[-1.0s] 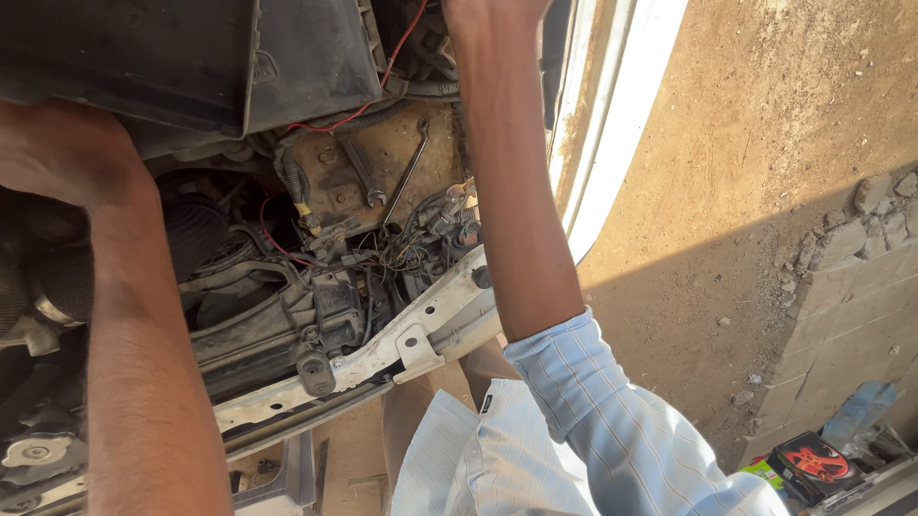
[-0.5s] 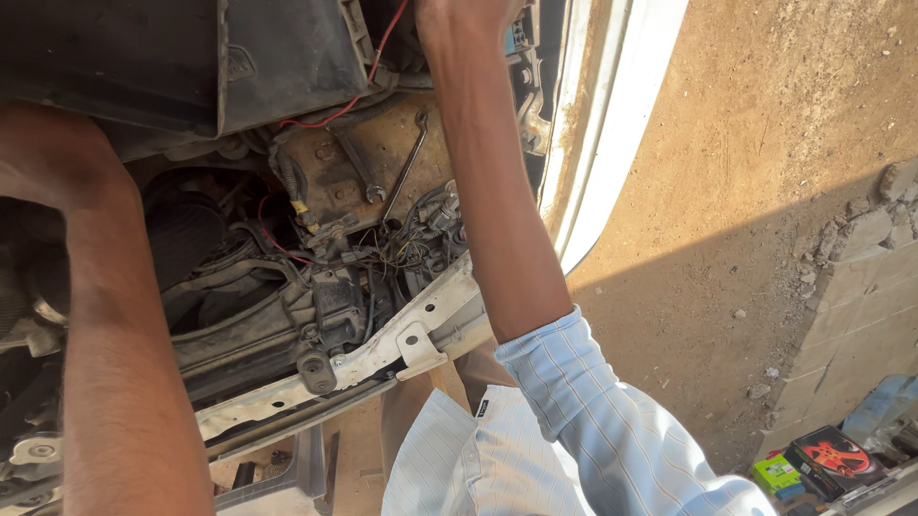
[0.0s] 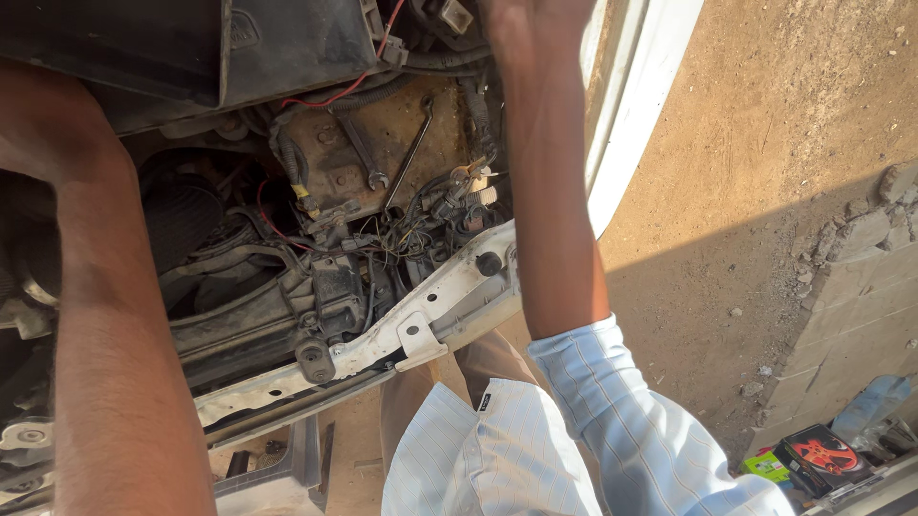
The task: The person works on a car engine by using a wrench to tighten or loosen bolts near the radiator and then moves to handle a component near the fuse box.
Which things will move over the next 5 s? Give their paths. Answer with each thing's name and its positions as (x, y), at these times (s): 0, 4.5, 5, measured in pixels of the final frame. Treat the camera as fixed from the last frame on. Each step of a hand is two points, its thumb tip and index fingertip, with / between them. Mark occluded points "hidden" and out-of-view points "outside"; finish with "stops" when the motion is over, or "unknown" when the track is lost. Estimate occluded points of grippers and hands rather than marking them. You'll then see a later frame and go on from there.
black plastic air filter housing: (178, 46) (214, 64) (198, 58)
small metal ring wrench: hidden (531, 56) (528, 30)
left hand: (52, 71)/(52, 77) (47, 64)/outside (33, 66)/outside

